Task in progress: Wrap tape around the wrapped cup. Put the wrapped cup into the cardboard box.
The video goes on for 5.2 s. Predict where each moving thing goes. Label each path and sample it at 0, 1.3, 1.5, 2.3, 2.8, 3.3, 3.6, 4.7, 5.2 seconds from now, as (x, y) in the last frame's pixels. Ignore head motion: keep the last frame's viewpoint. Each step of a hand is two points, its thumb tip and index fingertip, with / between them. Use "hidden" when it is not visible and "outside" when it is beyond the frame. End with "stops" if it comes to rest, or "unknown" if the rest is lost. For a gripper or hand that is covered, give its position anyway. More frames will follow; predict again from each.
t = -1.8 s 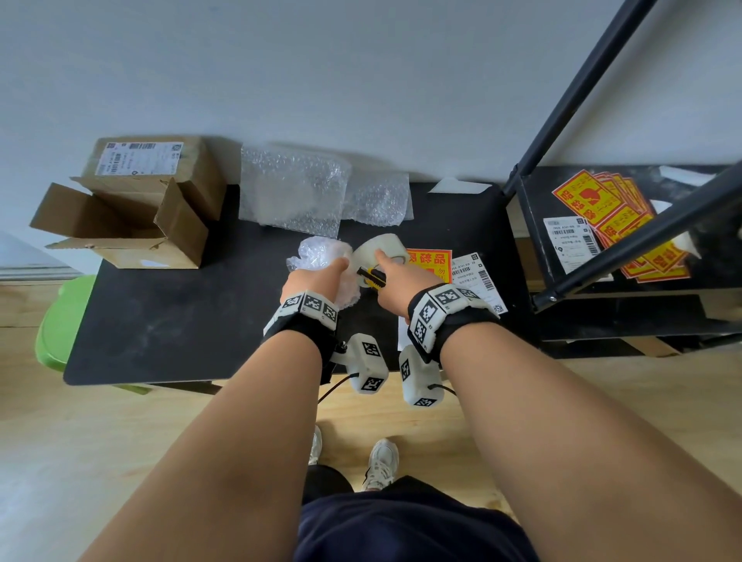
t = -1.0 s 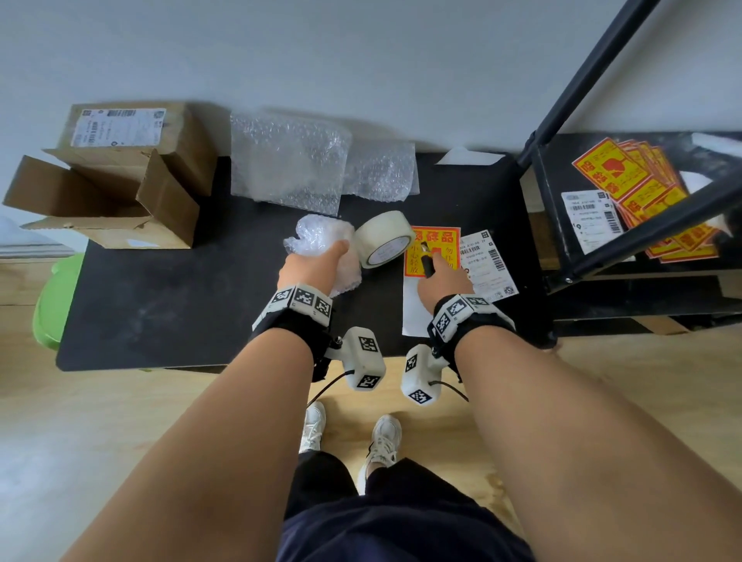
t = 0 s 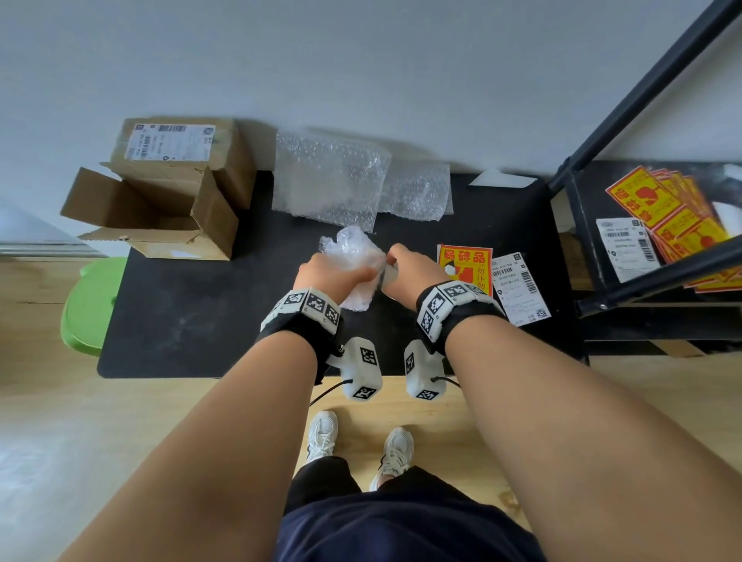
bubble-wrapped cup: (354, 261) (322, 255) (307, 257) (307, 257) (307, 257) (307, 257) (307, 255) (310, 265) (277, 192)
roll of clear tape: (392, 276) (397, 278) (404, 277) (411, 290) (420, 292) (419, 293) (405, 284) (375, 283) (375, 283)
left hand: (377, 267)/(338, 269) (339, 252)/(327, 225) (383, 254)/(380, 242) (393, 259)/(396, 260) (399, 263)/(409, 256) (398, 264)/(399, 264) (341, 252)/(356, 244) (268, 269)/(282, 253) (228, 176)/(233, 176)
right hand: (382, 274)/(388, 268) (393, 277)/(399, 238) (392, 273)/(405, 234) (397, 280)/(417, 245) (412, 284)/(424, 249) (413, 293)/(420, 260) (419, 292)/(408, 278) (302, 272)/(326, 268) (283, 193)/(308, 184)

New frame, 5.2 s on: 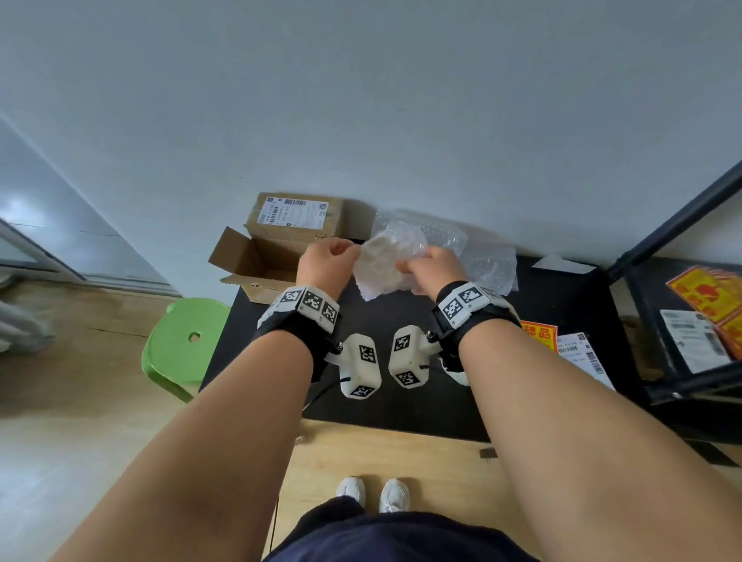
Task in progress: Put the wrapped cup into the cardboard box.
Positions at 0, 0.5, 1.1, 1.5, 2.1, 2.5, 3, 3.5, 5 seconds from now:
bubble-wrapped cup: (386, 260) (294, 214) (278, 262) (309, 273) (320, 279) (321, 289) (321, 299) (327, 299) (334, 298)
open cardboard box: (264, 267) (286, 271) (302, 289) (318, 300) (332, 296) (338, 300) stops
left hand: (356, 245)/(356, 244) (219, 242)/(226, 228) (242, 258)/(249, 270) (262, 275)/(270, 276) (276, 285)/(278, 248) (290, 290)/(298, 271) (296, 291)/(300, 268) (288, 299)/(289, 283) (311, 305)/(314, 264)
right hand: (395, 262)/(410, 256) (302, 215)/(315, 219) (291, 261)/(297, 237) (327, 270)/(325, 249) (341, 276)/(344, 268) (339, 286)/(350, 284) (346, 300)/(351, 302) (374, 282)/(378, 273) (362, 293)/(360, 300)

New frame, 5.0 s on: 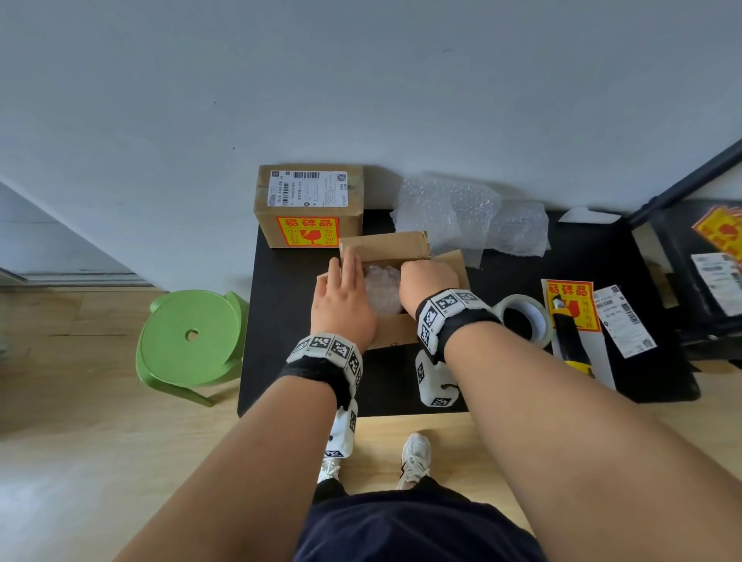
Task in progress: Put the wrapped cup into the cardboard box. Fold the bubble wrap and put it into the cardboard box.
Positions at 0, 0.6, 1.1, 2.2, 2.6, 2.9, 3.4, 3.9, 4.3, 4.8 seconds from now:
bubble-wrapped cup: (384, 289) (383, 290) (404, 291) stops
large bubble wrap sheet: (446, 216) (446, 216) (446, 216) (448, 219) (453, 212) (468, 193) (437, 151) (404, 178) (414, 171) (420, 144)
left hand: (357, 299)/(353, 251) (356, 298)/(355, 251) (369, 267)/(374, 235) (438, 198)/(424, 189) (431, 198)/(427, 168) (458, 169)/(454, 140) (411, 143)/(419, 144) (377, 176)/(339, 133) (372, 163)/(364, 164) (366, 179)/(367, 153)
right hand: (412, 278)/(407, 285) (407, 273)/(406, 279) (435, 250)/(428, 244) (496, 207)/(499, 186) (491, 184)/(478, 176) (513, 138)/(501, 134) (478, 128)/(484, 130) (461, 179)/(441, 169) (468, 161)/(478, 164) (473, 174)/(475, 181)

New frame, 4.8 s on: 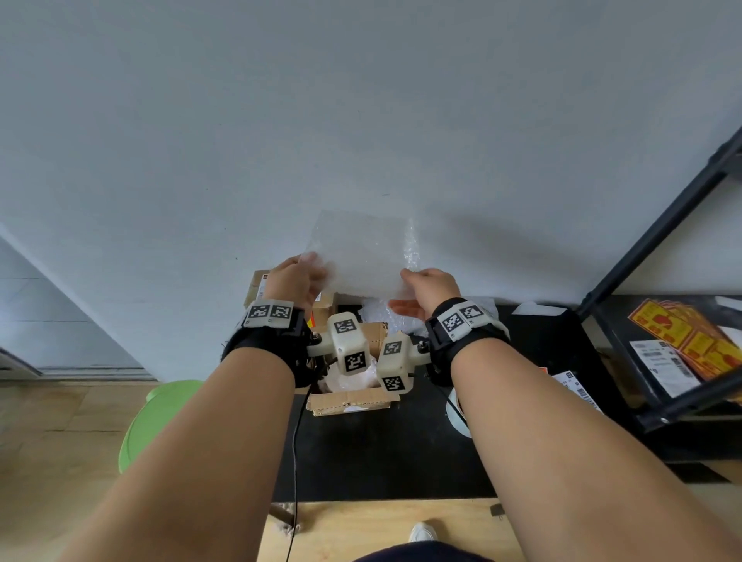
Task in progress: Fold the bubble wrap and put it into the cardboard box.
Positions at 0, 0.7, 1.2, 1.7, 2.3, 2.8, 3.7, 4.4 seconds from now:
large bubble wrap sheet: (364, 255) (354, 289) (347, 359) (350, 358) (353, 360) (352, 369) stops
left hand: (320, 279)/(320, 261) (308, 297)/(298, 283) (309, 358)/(304, 356) (331, 376)/(340, 364) (322, 374)/(333, 343) (330, 372)/(334, 353) (315, 373)/(321, 372) (320, 372)/(323, 372)
right hand: (400, 274)/(405, 280) (406, 296)/(410, 277) (393, 346)/(397, 328) (394, 347)/(394, 329) (379, 368)/(373, 355) (368, 367)/(364, 357) (374, 363)/(370, 360) (376, 371)/(370, 366)

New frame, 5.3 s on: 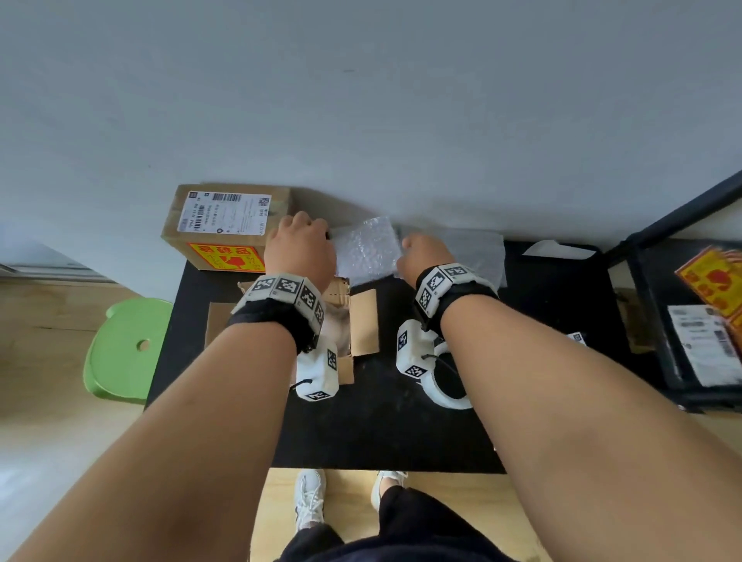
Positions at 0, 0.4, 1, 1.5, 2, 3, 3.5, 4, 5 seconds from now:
open cardboard box: (319, 329) (319, 329) (319, 329) (319, 329) (319, 329) (319, 329) (319, 329) (319, 329) (314, 314)
small bubble wrap sheet: (365, 249) (360, 251) (350, 213) (346, 180) (320, 264) (290, 274) (275, 306) (276, 318) (266, 325)
left hand: (323, 235)/(321, 230) (315, 239)/(316, 228) (324, 213)/(315, 151) (287, 167)/(305, 170) (290, 249)/(289, 205) (257, 270)/(258, 266) (256, 280)/(254, 286) (253, 309)/(253, 275) (238, 355)/(251, 342)
right hand: (410, 259)/(406, 260) (396, 255)/(398, 248) (387, 201)/(377, 202) (353, 193)/(387, 180) (321, 255)/(323, 231) (301, 289)/(334, 238) (305, 287)/(268, 290) (254, 320)/(273, 305) (258, 320)/(275, 322)

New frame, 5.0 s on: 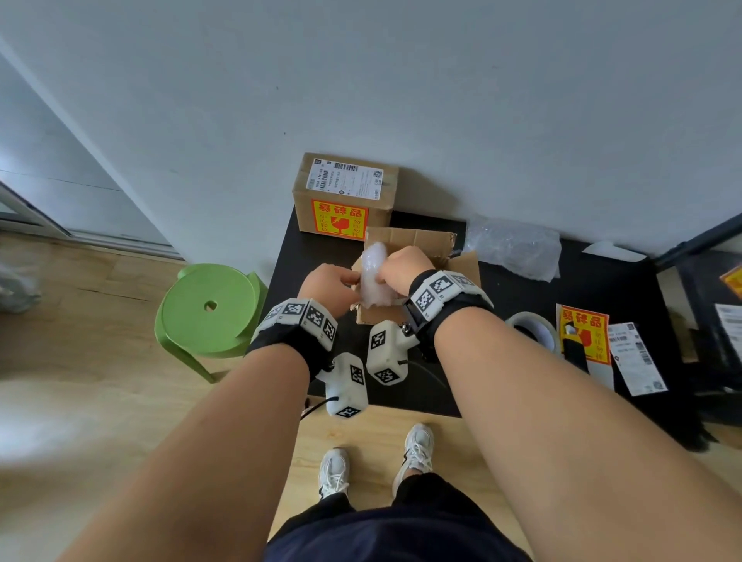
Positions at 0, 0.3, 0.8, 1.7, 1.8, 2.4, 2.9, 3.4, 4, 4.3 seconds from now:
open cardboard box: (408, 276) (409, 278) (409, 277) (409, 275) (409, 274) (408, 279) (408, 275) (408, 280) (450, 272) (450, 272)
left hand: (360, 293)/(368, 286) (360, 288)/(367, 277) (361, 286)/(366, 279) (359, 284)/(363, 283) (358, 285)/(362, 282) (365, 285)/(365, 282) (361, 284)/(362, 285) (355, 285)/(359, 279) (447, 220)/(461, 205) (508, 230)/(518, 211)
right hand: (375, 268)/(384, 274) (373, 281)/(383, 273) (373, 279)/(385, 270) (363, 276)/(366, 274) (363, 278)/(365, 270) (380, 294)/(371, 269) (366, 287)/(367, 279) (382, 286)/(368, 267) (533, 257)/(517, 245) (578, 263)/(560, 255)

